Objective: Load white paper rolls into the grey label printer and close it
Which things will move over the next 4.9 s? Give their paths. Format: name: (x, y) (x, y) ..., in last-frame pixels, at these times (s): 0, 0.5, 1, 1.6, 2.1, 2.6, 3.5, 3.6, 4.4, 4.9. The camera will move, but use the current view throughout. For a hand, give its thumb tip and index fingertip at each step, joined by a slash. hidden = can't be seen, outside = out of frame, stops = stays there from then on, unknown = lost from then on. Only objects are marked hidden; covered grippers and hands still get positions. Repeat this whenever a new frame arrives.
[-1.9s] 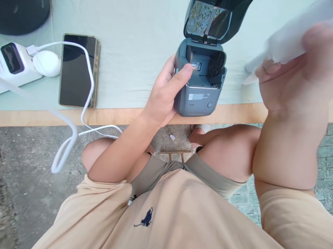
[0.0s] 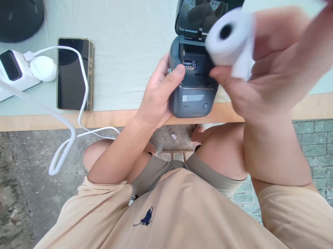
grey label printer: (194, 76) (192, 78) (195, 78) (197, 78) (199, 76) (198, 75) (198, 76) (199, 79) (198, 76) (202, 75)
white paper roll with narrow core: (251, 53) (200, 70) (198, 79) (200, 83) (204, 86) (202, 93) (198, 107) (199, 110) (197, 106) (201, 90)
left hand: (181, 63)/(199, 56) (186, 65)/(195, 49) (196, 87)/(190, 54) (201, 94)/(190, 56) (198, 105)/(176, 32) unknown

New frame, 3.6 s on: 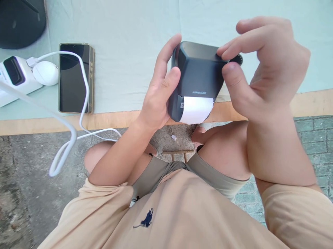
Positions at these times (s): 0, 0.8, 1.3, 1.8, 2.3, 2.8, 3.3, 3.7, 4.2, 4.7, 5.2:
white paper roll with wide black core: (236, 62) (236, 62) (236, 62) (236, 62) (236, 62) (236, 62) (236, 62) (236, 62) (230, 64) (224, 61) (214, 57)
white paper roll with narrow core: (197, 109) (195, 106) (199, 90) (194, 81) (201, 84) (203, 89) (314, 17) (267, 37) (258, 39) stops
left hand: (176, 68)/(193, 25) (166, 63)/(165, 31) (171, 62)/(179, 38) (180, 72)/(178, 38) (181, 75)/(180, 44) (183, 76)/(182, 44) (180, 73)/(176, 39) (184, 72)/(178, 38) (180, 74)/(181, 42) (184, 70)/(185, 40) (184, 73)/(185, 46)
right hand: (223, 77)/(221, 63) (210, 96)/(219, 47) (226, 79)/(236, 43) (202, 77)/(196, 66) (199, 92)/(202, 60) (203, 98)/(203, 71) outside (248, 58)/(264, 28) (225, 85)/(223, 58) unknown

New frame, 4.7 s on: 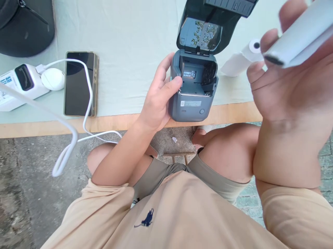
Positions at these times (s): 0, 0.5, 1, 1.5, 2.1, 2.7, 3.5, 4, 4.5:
white paper roll with wide black core: (218, 68) (207, 66) (192, 79) (198, 88) (197, 99) (194, 110) (192, 113) stops
left hand: (181, 76)/(182, 48) (181, 79)/(182, 53) (179, 78)/(183, 55) (196, 94)/(183, 55) (195, 101)/(180, 55) (192, 86)/(185, 60) (163, 81)/(165, 40) unknown

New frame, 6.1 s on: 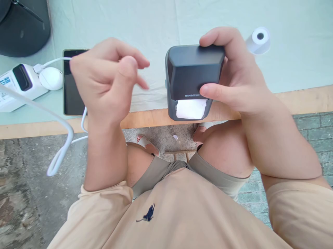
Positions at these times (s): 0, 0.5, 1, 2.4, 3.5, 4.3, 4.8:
grey label printer: (194, 82) (193, 82) (199, 59) (190, 73) (187, 72) stops
white paper roll with wide black core: (191, 109) (191, 108) (196, 97) (194, 69) (301, 24) (304, 21) (304, 21)
white paper roll with narrow core: (258, 41) (258, 41) (258, 41) (258, 41) (258, 41) (243, 43) (271, 22)
left hand: (131, 76)/(146, 84) (122, 89)/(127, 93) (145, 51)/(186, 54) (179, 70)/(184, 68) (171, 59)/(196, 59) (173, 61)/(193, 58) (172, 61)/(186, 64)

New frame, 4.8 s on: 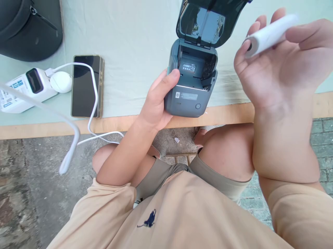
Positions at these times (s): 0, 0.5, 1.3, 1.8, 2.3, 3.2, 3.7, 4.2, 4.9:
white paper roll with narrow core: (271, 36) (242, 49) (184, 77) (188, 81) (192, 86) (191, 109) (189, 108) (189, 108) (192, 85)
left hand: (178, 68)/(192, 71) (182, 71)/(187, 72) (179, 74)/(183, 68) (184, 81)/(178, 67) (189, 90)/(182, 64) (183, 76)/(185, 68) (182, 77)/(188, 65) (163, 62)/(193, 63) (167, 64)/(188, 79)

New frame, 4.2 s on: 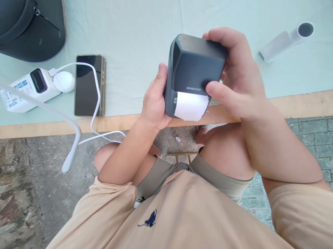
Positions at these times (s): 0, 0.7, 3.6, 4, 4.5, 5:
white paper roll with wide black core: (289, 41) hidden (213, 56) (195, 68) (193, 77) (198, 84)
white paper roll with narrow core: (191, 107) (195, 83) (239, 67) stops
left hand: (164, 60)/(194, 61) (169, 63)/(190, 78) (187, 75)/(189, 67) (188, 76)/(187, 65) (190, 83)/(183, 67) (192, 94)/(186, 65)
right hand: (208, 89)/(209, 37) (222, 91)/(216, 73) (219, 71)/(215, 56) (212, 77)/(211, 71) (201, 91)/(204, 79) (259, 44)/outside

